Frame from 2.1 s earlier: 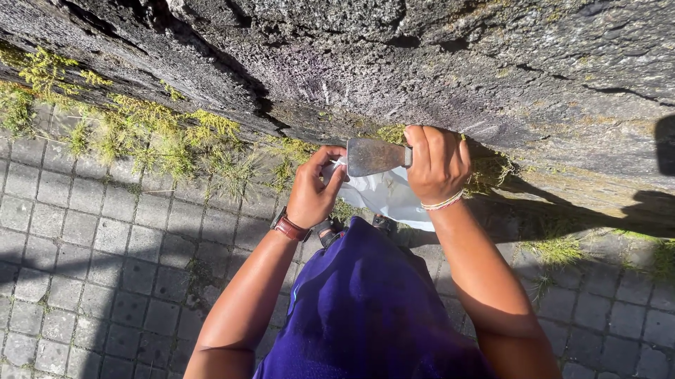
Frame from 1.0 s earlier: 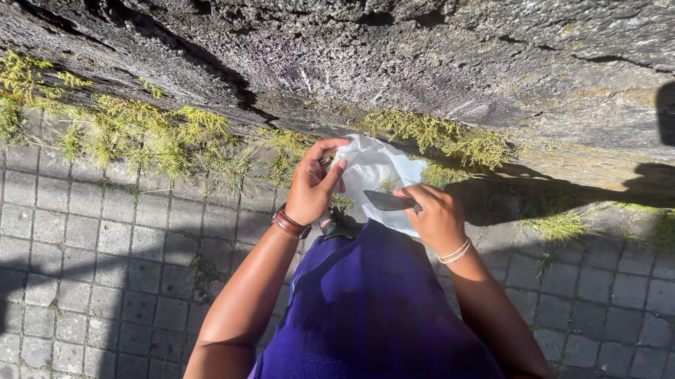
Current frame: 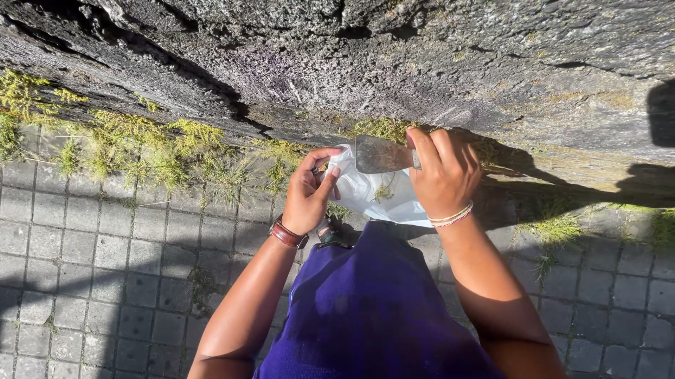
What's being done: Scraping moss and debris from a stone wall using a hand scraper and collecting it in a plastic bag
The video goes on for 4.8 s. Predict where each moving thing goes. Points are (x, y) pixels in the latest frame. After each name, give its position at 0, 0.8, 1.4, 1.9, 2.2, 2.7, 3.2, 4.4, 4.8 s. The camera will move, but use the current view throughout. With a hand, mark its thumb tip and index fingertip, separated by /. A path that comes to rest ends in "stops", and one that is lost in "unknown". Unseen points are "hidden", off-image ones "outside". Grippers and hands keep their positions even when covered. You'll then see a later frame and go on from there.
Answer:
metal hand scraper: (391, 156) (394, 158) (402, 190) (404, 190) (412, 180) (398, 152) (398, 145) (401, 202) (408, 152)
white plastic bag: (380, 191) (382, 190) (366, 180) (380, 179) (376, 191) (384, 189) (385, 188) (389, 177) (390, 186)
right hand: (422, 139)/(412, 132) (415, 134)/(421, 134) (418, 156)/(417, 155) (405, 187)/(403, 182) (424, 160)/(435, 146) (411, 131)/(423, 126) (424, 127)/(426, 133) (404, 187)/(405, 178) (427, 136)/(428, 132)

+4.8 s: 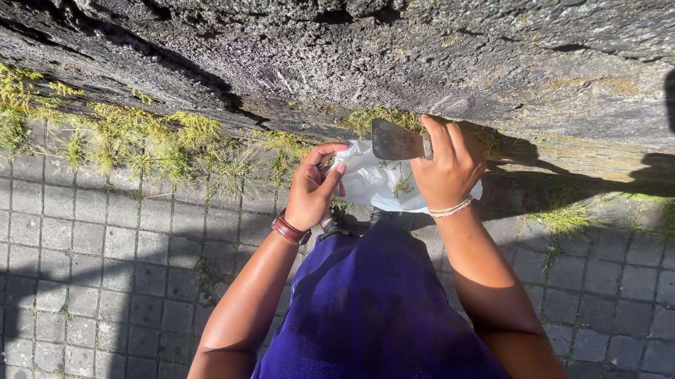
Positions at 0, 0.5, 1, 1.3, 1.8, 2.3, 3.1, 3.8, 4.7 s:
metal hand scraper: (404, 142) (394, 143) (390, 162) (393, 173) (385, 184) (384, 151) (395, 146) (397, 187) (392, 164)
white plastic bag: (386, 178) (386, 179) (379, 184) (376, 183) (387, 164) (376, 181) (380, 179) (373, 166) (377, 187)
right hand: (424, 126)/(425, 122) (412, 124)/(417, 124) (402, 145)/(403, 144) (399, 162)/(403, 157) (405, 189)/(398, 177) (411, 127)/(406, 117) (414, 116)/(417, 114) (421, 157)/(416, 158) (390, 143)/(409, 128)

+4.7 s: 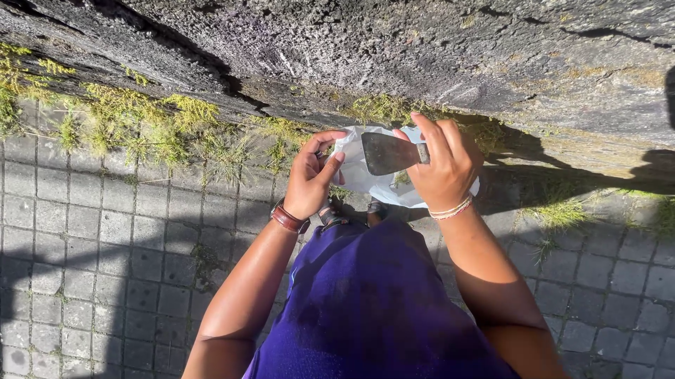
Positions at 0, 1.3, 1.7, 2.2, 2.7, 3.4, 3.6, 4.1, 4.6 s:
metal hand scraper: (397, 154) (385, 165) (391, 185) (357, 161) (348, 143) (357, 147) (368, 153) (382, 188) (381, 141)
white plastic bag: (380, 177) (371, 156) (386, 156) (377, 180) (367, 177) (371, 178) (373, 179) (373, 156) (376, 171)
left hand: (341, 154)/(343, 136) (338, 150)/(338, 132) (342, 152)/(342, 132) (335, 155)/(336, 133) (326, 158)/(326, 139) (329, 155)/(331, 135) (328, 153)/(330, 134) (332, 149)/(332, 130) (336, 150)/(337, 132)
right hand: (396, 132)/(416, 116) (404, 131)/(403, 130) (411, 168)/(404, 168) (377, 128)/(373, 114) (364, 112)/(367, 103) (373, 111)/(378, 110) (384, 116)/(387, 114) (397, 170)/(389, 166) (386, 118)/(402, 105)

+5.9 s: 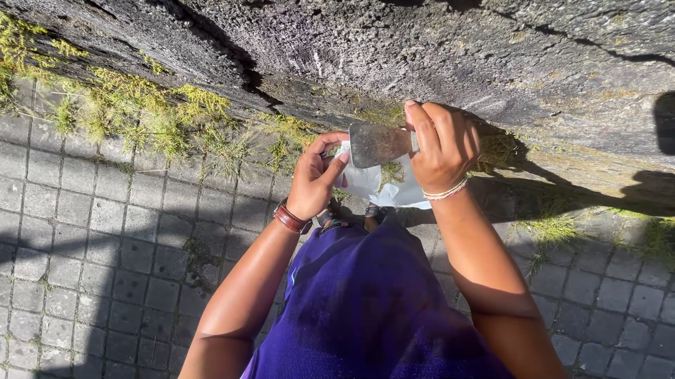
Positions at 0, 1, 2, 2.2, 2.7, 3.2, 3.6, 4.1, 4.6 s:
metal hand scraper: (387, 143) (388, 178) (387, 136) (384, 135) (387, 193) (425, 159) (418, 147) (423, 146) (431, 196)
white plastic bag: (385, 179) (384, 155) (382, 170) (380, 169) (380, 155) (386, 161) (395, 173) (399, 173) (395, 166)
right hand: (408, 108)/(411, 104) (393, 161)/(396, 160) (407, 106)/(413, 108) (405, 107)/(410, 109) (400, 160)/(399, 157) (434, 130)/(448, 120) (440, 119)/(442, 110) (450, 118)/(451, 115) (439, 158)/(437, 160)

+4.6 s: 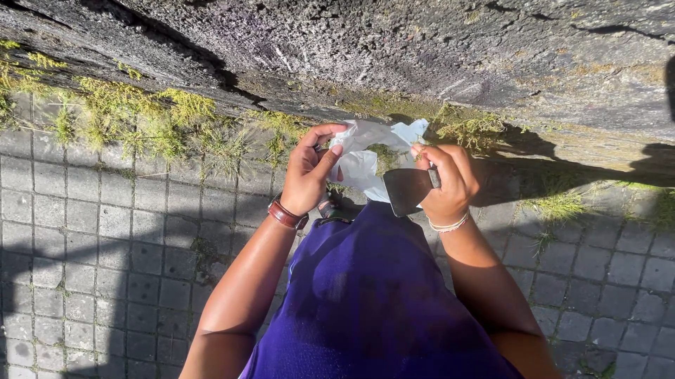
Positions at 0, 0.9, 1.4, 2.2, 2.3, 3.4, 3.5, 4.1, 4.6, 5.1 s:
metal hand scraper: (412, 186) (420, 183) (426, 130) (418, 133) (415, 138) (431, 131) (431, 132) (403, 171) (383, 127) (386, 133)
white plastic bag: (378, 157) (388, 157) (390, 162) (391, 163) (390, 165) (392, 154) (393, 154) (395, 141) (386, 159) (384, 163)
left hand: (335, 146)/(338, 128) (346, 149)/(350, 129) (347, 149)/(350, 130) (346, 148)/(349, 131) (345, 148)/(348, 131) (355, 137)/(360, 118) (355, 137)/(360, 118) (353, 134)/(357, 113) (344, 137)/(348, 117) (341, 140)/(345, 120)
right hand: (418, 147)/(417, 149) (418, 169)/(423, 156) (434, 106)/(448, 109) (448, 111)/(445, 116) (446, 116)/(442, 119) (443, 105)/(453, 109) (446, 104)/(453, 108) (412, 144)/(415, 148) (387, 96)/(404, 89) (399, 95)/(401, 98)

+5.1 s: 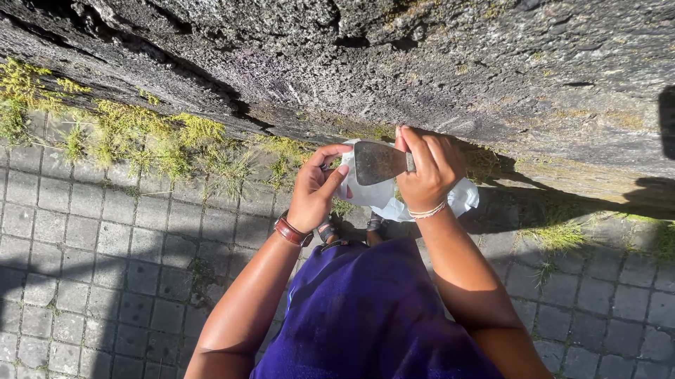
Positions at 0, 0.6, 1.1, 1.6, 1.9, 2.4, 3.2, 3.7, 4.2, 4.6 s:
metal hand scraper: (387, 162) (385, 186) (365, 165) (357, 158) (368, 193) (406, 208) (317, 178) (311, 138) (318, 135) (317, 134)
white plastic bag: (385, 189) (387, 167) (377, 190) (374, 188) (378, 166) (364, 192) (316, 198) (282, 158) stops
left hand: (345, 167)/(349, 148) (340, 162)/(343, 144) (331, 162)/(334, 145) (334, 163)/(337, 146) (328, 158)/(329, 139) (325, 187)/(320, 168) (268, 170)/(267, 163) (249, 134)/(249, 121) (252, 128)/(252, 115) (250, 127)/(250, 114)
right hand: (400, 128)/(402, 131) (411, 181)/(395, 166) (381, 130)/(383, 125) (382, 127)/(385, 128) (390, 187)/(385, 172) (411, 214)/(419, 208) (324, 153)/(326, 147) (320, 152)/(332, 133) (328, 147)/(337, 127) (332, 144)/(336, 126)

